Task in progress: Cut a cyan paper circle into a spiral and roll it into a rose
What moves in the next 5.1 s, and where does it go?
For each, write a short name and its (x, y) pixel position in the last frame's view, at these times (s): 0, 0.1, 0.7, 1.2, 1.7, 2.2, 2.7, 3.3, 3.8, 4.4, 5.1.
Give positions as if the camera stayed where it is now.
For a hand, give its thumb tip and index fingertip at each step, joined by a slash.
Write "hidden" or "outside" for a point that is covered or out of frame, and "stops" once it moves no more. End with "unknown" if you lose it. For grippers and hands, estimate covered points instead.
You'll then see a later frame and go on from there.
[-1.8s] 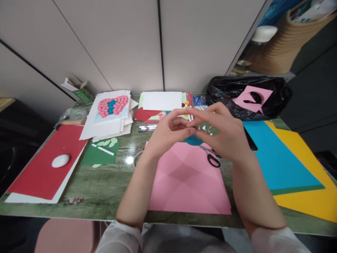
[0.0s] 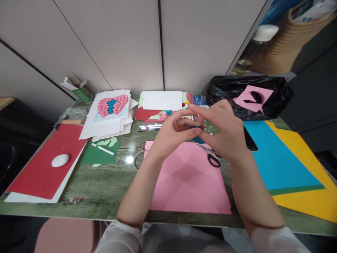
cyan paper spiral: (198, 136) (197, 138) (200, 130) (201, 129) (195, 136) (196, 136) (196, 137) (193, 134) (197, 134) (184, 120) (206, 113)
left hand: (203, 132)/(200, 117) (202, 132)/(199, 117) (193, 132)/(195, 115) (201, 132)/(199, 116) (196, 132)/(197, 116) (199, 128)/(197, 113) (202, 128)/(198, 115) (195, 125)/(196, 113) (201, 125)/(197, 111) (187, 115)/(185, 108) (193, 121)/(184, 111)
right hand: (198, 122)/(185, 109) (198, 123)/(185, 110) (193, 129)/(180, 116) (196, 122)/(184, 110) (193, 129)/(182, 114) (197, 122)/(186, 107) (196, 122)/(186, 110) (195, 125)/(187, 108) (198, 120)/(191, 106) (192, 131)/(193, 109) (211, 112)/(219, 112)

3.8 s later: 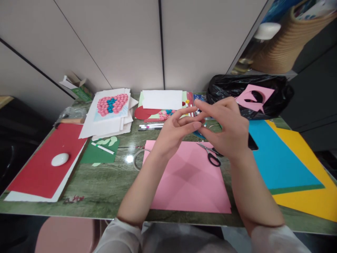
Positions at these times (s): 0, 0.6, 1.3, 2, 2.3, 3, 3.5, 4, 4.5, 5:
cyan paper spiral: (197, 133) (185, 119) (207, 112) (191, 114) (195, 131) (203, 125) (198, 136) (198, 135) (199, 130) (203, 130)
left hand: (202, 124)/(197, 110) (188, 114)/(186, 107) (194, 120)/(185, 110) (194, 124)/(190, 115) (194, 132)/(191, 116) (198, 129)/(196, 114) (193, 138)/(199, 120) (197, 132)/(199, 119) (201, 133)/(196, 114) (202, 131)/(199, 117)
right hand: (199, 119)/(192, 105) (193, 130)/(194, 107) (212, 111)/(220, 111) (211, 114)/(212, 110) (197, 127)/(185, 123) (203, 124)/(186, 112) (198, 134)/(182, 125) (201, 130)/(184, 119) (206, 127)/(193, 107) (202, 128)/(187, 113)

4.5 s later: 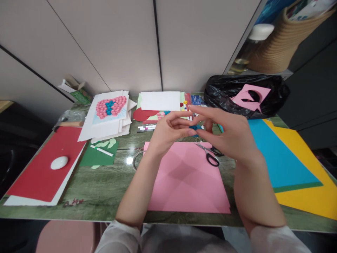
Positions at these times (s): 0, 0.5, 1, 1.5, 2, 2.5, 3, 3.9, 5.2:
cyan paper spiral: (195, 131) (198, 131) (192, 141) (196, 136) (194, 135) (191, 136) (194, 132) (192, 127) (192, 123)
left hand: (197, 134)/(192, 115) (197, 132)/(195, 118) (193, 136)/(196, 124) (196, 136)/(194, 118) (195, 133)/(194, 120) (194, 132)/(191, 118) (197, 131)/(193, 116) (192, 129)/(188, 115) (191, 127)/(189, 115)
right hand: (201, 128)/(188, 109) (198, 129)/(182, 114) (196, 135)/(179, 121) (199, 133)/(186, 116) (197, 132)/(182, 117) (200, 132)/(183, 115) (200, 128)/(187, 110) (198, 126)/(190, 109) (200, 126)/(192, 103)

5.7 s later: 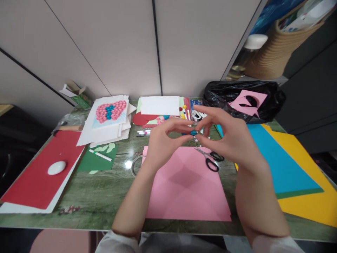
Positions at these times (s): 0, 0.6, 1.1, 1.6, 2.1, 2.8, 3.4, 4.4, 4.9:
cyan paper spiral: (193, 133) (193, 127) (187, 129) (194, 129) (187, 130) (193, 125) (193, 122) (192, 122) (189, 120)
left hand: (194, 138)/(193, 124) (193, 131)/(186, 121) (185, 133)/(190, 122) (193, 133)/(191, 123) (185, 134)/(191, 122) (189, 135)/(191, 116) (192, 133)/(191, 121) (190, 133)/(191, 116) (189, 131)/(187, 117)
right hand: (201, 135)/(193, 109) (196, 129)/(198, 100) (197, 130)/(186, 111) (200, 129)/(199, 103) (197, 130)/(188, 110) (201, 128)/(196, 106) (198, 129)/(202, 101) (199, 127)/(196, 106) (198, 128)/(200, 102)

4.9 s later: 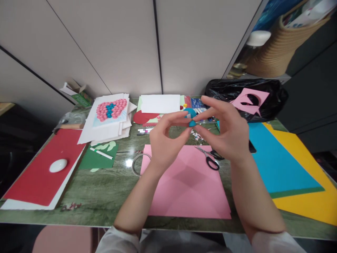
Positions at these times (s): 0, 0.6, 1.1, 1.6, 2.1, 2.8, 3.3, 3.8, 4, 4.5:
cyan paper spiral: (191, 117) (193, 118) (191, 118) (190, 116) (191, 118) (190, 121) (193, 121) (192, 125) (191, 124) (195, 123)
left hand: (190, 129)/(188, 114) (191, 130)/(190, 113) (187, 128)/(189, 113) (190, 129)/(188, 109) (193, 129)/(187, 114) (195, 131)/(189, 113) (195, 133)/(189, 115) (194, 133)/(188, 119) (195, 132)/(187, 121) (194, 128)/(194, 127)
right hand: (199, 125)/(201, 99) (201, 127)/(200, 102) (199, 126)/(193, 104) (199, 124)/(191, 109) (199, 124)/(192, 113) (198, 125)/(188, 116) (198, 128)/(192, 111) (200, 128)/(189, 114) (200, 128)/(190, 114) (202, 125)/(191, 110)

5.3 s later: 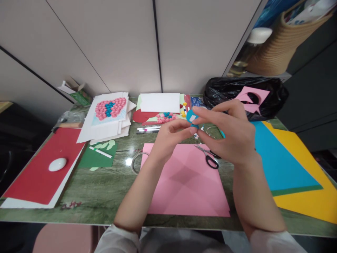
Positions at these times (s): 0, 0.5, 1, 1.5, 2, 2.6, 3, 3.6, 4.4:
right hand: (203, 123)/(191, 112) (202, 122)/(197, 112) (202, 124)/(194, 113) (201, 123)/(194, 112) (201, 124)/(194, 114) (202, 123)/(193, 114) (199, 125)/(189, 120) (201, 123)/(192, 116) (202, 122)/(196, 113)

